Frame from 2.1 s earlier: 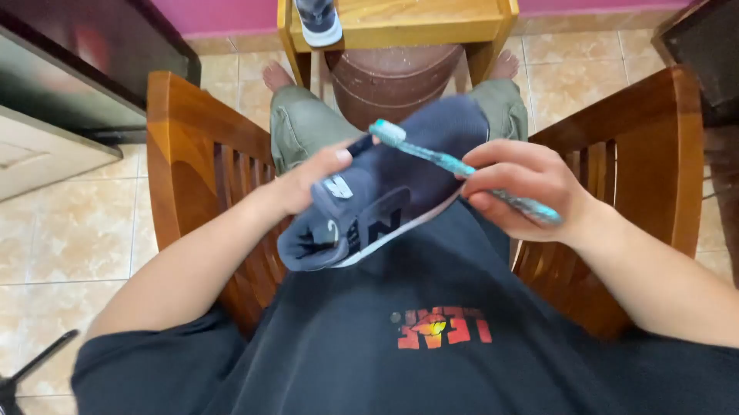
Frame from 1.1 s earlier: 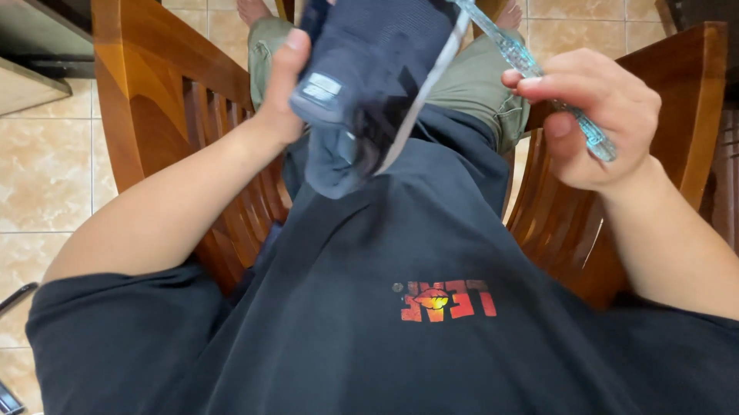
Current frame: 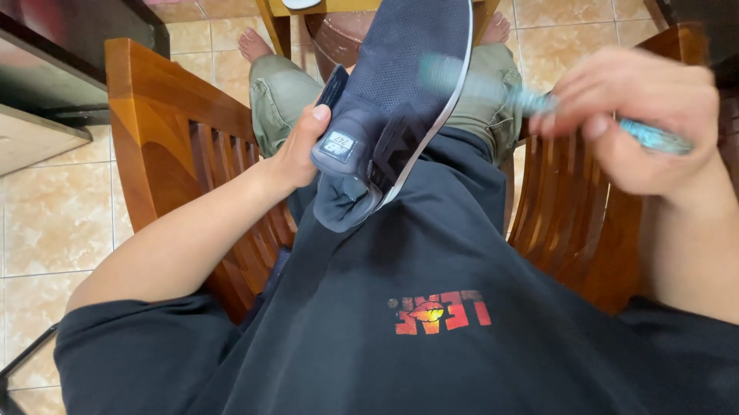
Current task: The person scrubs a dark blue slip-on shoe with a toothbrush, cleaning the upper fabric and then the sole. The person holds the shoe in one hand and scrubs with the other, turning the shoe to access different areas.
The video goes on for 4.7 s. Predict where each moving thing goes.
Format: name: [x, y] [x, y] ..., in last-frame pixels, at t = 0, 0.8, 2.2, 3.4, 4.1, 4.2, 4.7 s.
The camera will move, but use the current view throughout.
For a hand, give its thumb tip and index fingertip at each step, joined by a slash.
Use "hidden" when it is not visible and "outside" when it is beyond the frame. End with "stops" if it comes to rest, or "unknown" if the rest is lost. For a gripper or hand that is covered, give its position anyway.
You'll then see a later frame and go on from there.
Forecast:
dark blue slip-on shoe: [387, 104] [381, 100] [415, 113] [403, 99] [408, 90] [408, 93] [416, 104]
teal toothbrush: [548, 106] [560, 108] [520, 90] [551, 60] [555, 39] [520, 84] [554, 83]
left hand: [326, 97]/[366, 70] [313, 107]/[354, 73] [380, 181]/[375, 70] [365, 147]/[373, 74] [366, 146]/[381, 70] [364, 147]/[376, 77] [359, 145]/[382, 86]
right hand: [581, 112]/[551, 133] [596, 102]/[570, 121] [575, 92]/[537, 97] [602, 70]/[558, 68] [602, 63]/[557, 50] [555, 110]/[513, 97] [600, 100]/[555, 100]

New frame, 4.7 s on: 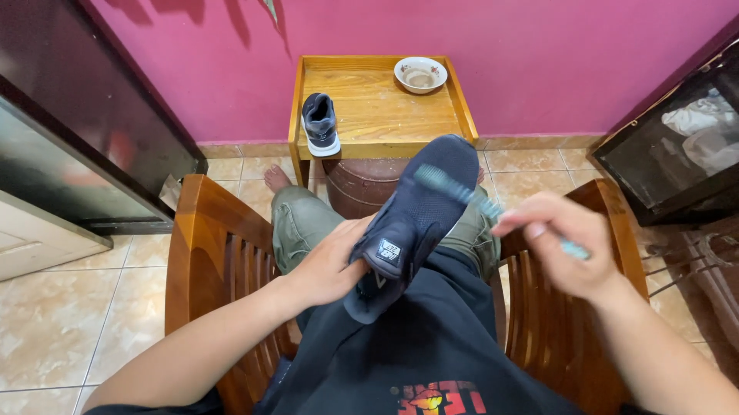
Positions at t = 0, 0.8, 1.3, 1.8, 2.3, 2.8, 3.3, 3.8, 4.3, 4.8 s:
dark blue slip-on shoe: [412, 225] [408, 224] [397, 230] [401, 230] [405, 234] [409, 241] [407, 239] [404, 238] stops
teal toothbrush: [500, 214] [503, 207] [500, 219] [515, 218] [497, 219] [484, 206] [494, 216] [518, 220] [525, 212] [526, 202]
left hand: [370, 253]/[388, 212] [363, 252]/[384, 211] [361, 238]/[375, 220] [364, 245]/[376, 225] [363, 249]/[383, 223] [363, 258]/[386, 225] [359, 256]/[390, 224] [372, 260]/[389, 234] [371, 260]/[387, 235] [357, 263]/[376, 241]
right hand: [529, 225]/[503, 224] [529, 219]/[504, 218] [531, 228]/[504, 228] [534, 213]/[515, 223] [524, 222]/[500, 231] [501, 214]/[488, 224] [511, 213]/[496, 232] [538, 211]/[516, 231] [544, 206]/[525, 223] [550, 195]/[527, 205]

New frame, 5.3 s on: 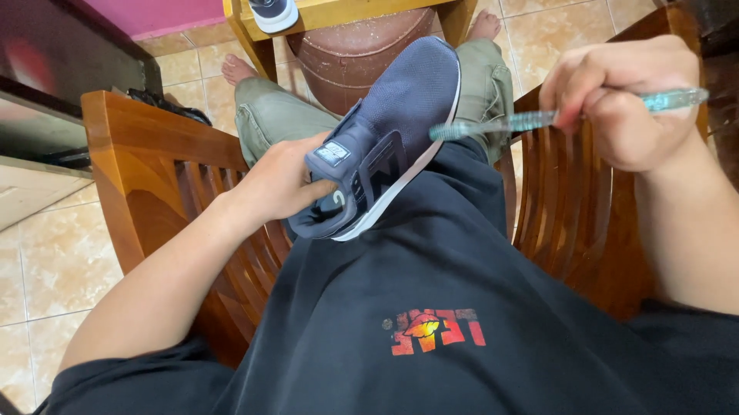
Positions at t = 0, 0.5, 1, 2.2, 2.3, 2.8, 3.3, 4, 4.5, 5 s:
dark blue slip-on shoe: [381, 138] [384, 142] [386, 142] [382, 141] [381, 141] [380, 141] [381, 141] [387, 146] [388, 146] [394, 154]
teal toothbrush: [568, 116] [545, 108] [539, 105] [489, 106] [488, 106] [484, 106] [484, 109] [490, 126] [477, 183] [470, 210]
left hand: [332, 187]/[346, 157] [335, 187]/[356, 152] [342, 184]/[362, 150] [338, 185]/[354, 151] [338, 185]/[354, 152] [342, 186]/[354, 153] [345, 206]/[353, 161] [346, 183]/[365, 138] [323, 178]/[365, 144] [354, 182]/[362, 140]
right hand: [593, 96]/[566, 123] [573, 96]/[552, 114] [569, 92]/[542, 110] [520, 105]/[500, 124] [517, 105]/[499, 124] [510, 110]/[495, 125] [513, 112]/[497, 129] [516, 135]/[499, 148] [493, 199]/[485, 204] [474, 239]/[479, 236]

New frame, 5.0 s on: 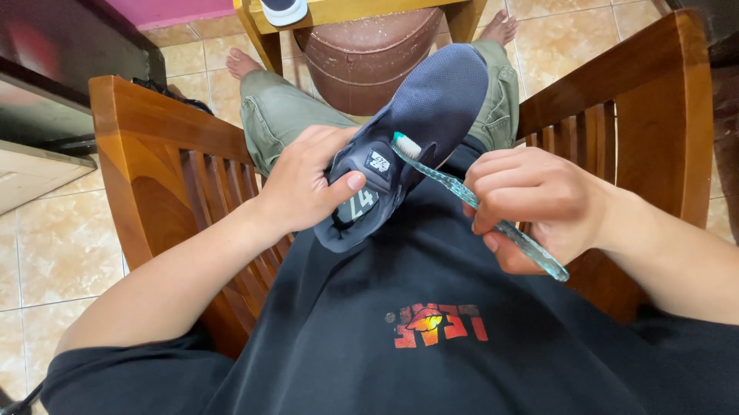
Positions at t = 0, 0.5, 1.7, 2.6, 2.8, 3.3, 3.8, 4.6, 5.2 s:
teal toothbrush: [479, 203] [476, 206] [512, 150] [509, 144] [514, 140] [523, 132] [508, 114] [470, 157] [508, 117]
left hand: [363, 173]/[371, 133] [364, 176]/[375, 128] [369, 166]/[380, 129] [371, 164]/[380, 125] [371, 163]/[380, 126] [370, 164]/[379, 124] [372, 176]/[381, 128] [364, 177]/[367, 161] [365, 167]/[382, 125]
right hand: [483, 231]/[487, 229] [477, 235]/[484, 236] [562, 131]/[514, 156] [539, 123]/[509, 145] [549, 112]/[519, 142] [579, 117]/[526, 133] [548, 134]/[518, 119] [488, 176]/[463, 162] [516, 131]/[503, 126]

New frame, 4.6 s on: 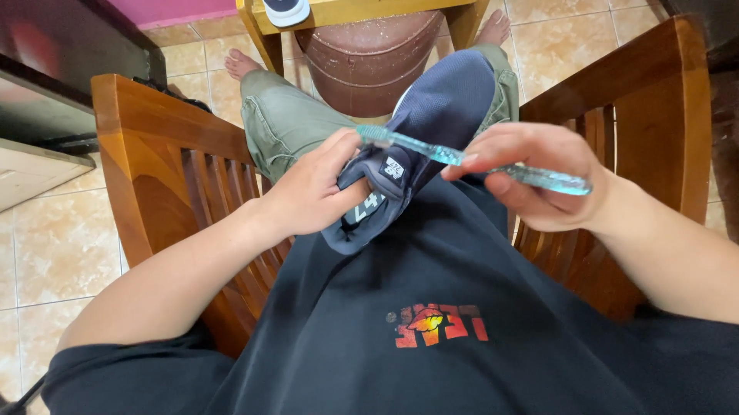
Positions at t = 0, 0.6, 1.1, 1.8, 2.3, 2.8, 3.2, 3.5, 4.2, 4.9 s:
teal toothbrush: [473, 160] [510, 121] [525, 86] [523, 134] [519, 101] [512, 86] [487, 116] [486, 120] [527, 58] [492, 66]
left hand: [367, 179]/[370, 163] [368, 170]/[386, 128] [364, 163]/[378, 124] [366, 165]/[378, 129] [369, 166]/[381, 130] [368, 166]/[382, 130] [365, 168]/[382, 127] [364, 168]/[383, 127] [361, 166]/[382, 127] [360, 160]/[377, 126]
right hand: [491, 179]/[467, 165] [519, 136]/[506, 131] [535, 100]/[522, 93] [533, 143]/[517, 151] [527, 118]/[514, 124] [519, 104]/[506, 102] [498, 120]/[477, 123] [489, 135]/[472, 134] [530, 72]/[510, 77] [515, 104]/[520, 85]

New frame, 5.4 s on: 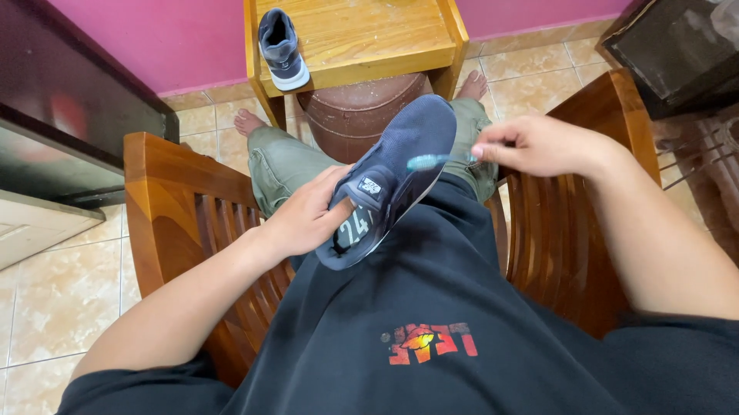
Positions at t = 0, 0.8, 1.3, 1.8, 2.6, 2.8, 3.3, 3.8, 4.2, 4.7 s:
teal toothbrush: [468, 158] [462, 159] [475, 127] [454, 170] [458, 142] [452, 154] [449, 161] [458, 137] [460, 147] [467, 169]
right hand: [480, 149]/[465, 155] [474, 153]/[459, 155] [479, 129]/[475, 125] [459, 170]/[468, 184] [466, 144]/[469, 157] [456, 157]/[470, 175] [455, 162]/[465, 177] [466, 138]/[486, 154] [466, 150]/[485, 166] [473, 167]/[481, 181]

